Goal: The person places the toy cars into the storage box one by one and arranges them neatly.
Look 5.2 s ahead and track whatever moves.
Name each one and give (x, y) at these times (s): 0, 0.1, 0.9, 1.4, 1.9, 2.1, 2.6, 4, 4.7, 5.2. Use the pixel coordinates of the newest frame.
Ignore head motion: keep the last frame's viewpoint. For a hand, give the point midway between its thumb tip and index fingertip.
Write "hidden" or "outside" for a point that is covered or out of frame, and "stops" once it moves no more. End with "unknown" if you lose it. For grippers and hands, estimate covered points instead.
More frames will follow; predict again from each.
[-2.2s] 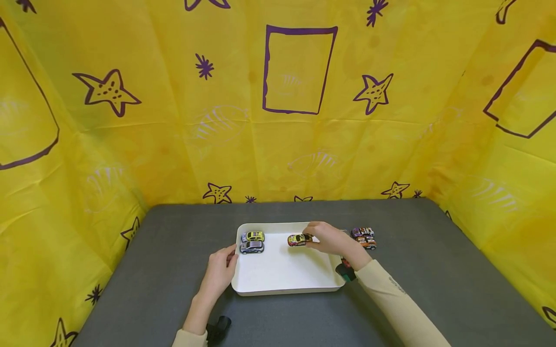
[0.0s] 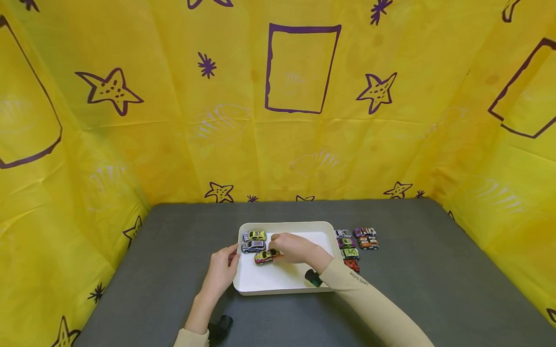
yellow toy car with black and red trim: (267, 256) (266, 256) (259, 257) (255, 258) stops
right hand: (269, 260) (268, 261) (262, 262) (257, 262) (255, 262) (255, 261) (258, 255) (339, 242) (370, 245) (372, 246)

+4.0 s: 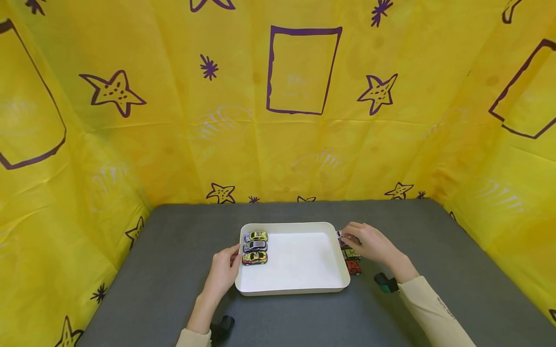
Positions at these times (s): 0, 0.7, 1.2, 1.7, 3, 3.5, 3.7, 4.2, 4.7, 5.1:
orange and white toy car: (370, 243) (370, 243) (369, 242) (369, 243) (369, 243) (369, 241) (367, 239) (360, 237) (349, 237) (339, 237)
right hand: (341, 242) (371, 245) (373, 246) (373, 246) (372, 247) (372, 246) (370, 244) (362, 242) (352, 241) (341, 241)

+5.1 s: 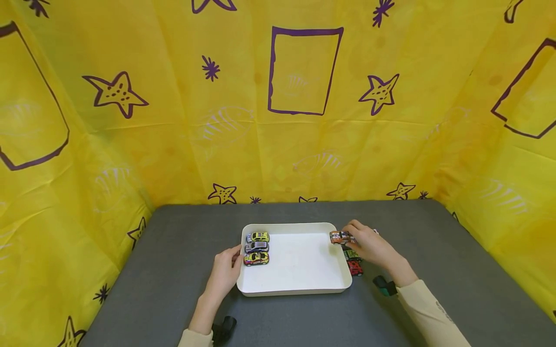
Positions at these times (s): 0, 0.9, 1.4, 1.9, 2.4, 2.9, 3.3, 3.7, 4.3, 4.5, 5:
orange and white toy car: (341, 237) (313, 241) (302, 246) (289, 251) (281, 256) (274, 264) (269, 267) (266, 269) (258, 273) (256, 273) (253, 272)
right hand: (343, 242) (315, 246) (304, 250) (291, 255) (283, 260) (277, 266) (270, 267) (266, 268) (260, 271) (257, 272) (253, 272)

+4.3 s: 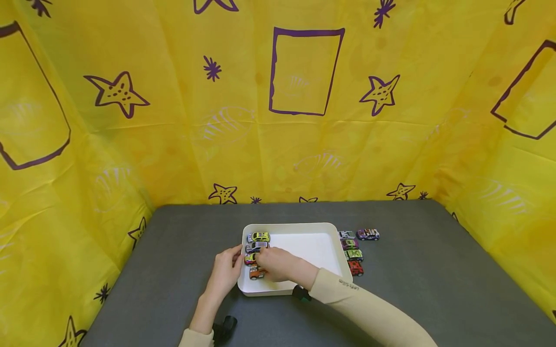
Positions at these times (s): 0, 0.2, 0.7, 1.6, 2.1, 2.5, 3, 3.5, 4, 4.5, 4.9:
right hand: (260, 271) (258, 272) (254, 272) (265, 262) (296, 255) (322, 249) (353, 240) (368, 234) stops

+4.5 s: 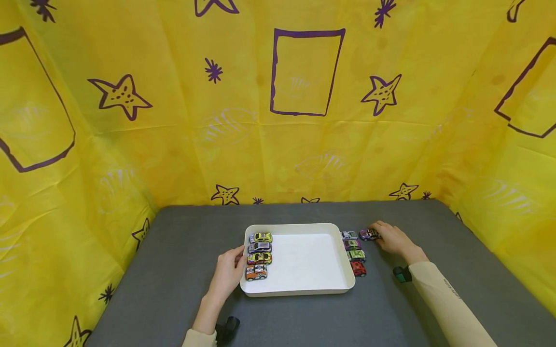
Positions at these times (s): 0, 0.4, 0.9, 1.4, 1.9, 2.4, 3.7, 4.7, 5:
purple toy car with white markings: (370, 234) (370, 234) (371, 234) (371, 233) (370, 230) (358, 228) (318, 243) (290, 263) (283, 270)
right hand: (373, 236) (373, 236) (374, 237) (376, 237) (373, 234) (363, 233) (321, 249) (292, 268) (285, 274)

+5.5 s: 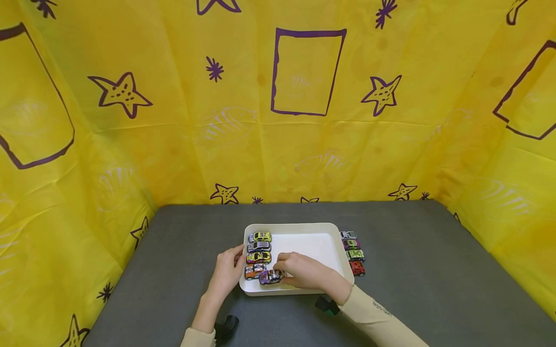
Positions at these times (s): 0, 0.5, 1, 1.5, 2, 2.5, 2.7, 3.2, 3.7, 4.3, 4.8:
purple toy car with white markings: (272, 277) (264, 281) (261, 283) stops
right hand: (274, 280) (265, 286) (262, 287) (261, 288) (260, 288) (258, 287) (259, 282) (291, 266) (340, 258) (355, 270) (355, 273)

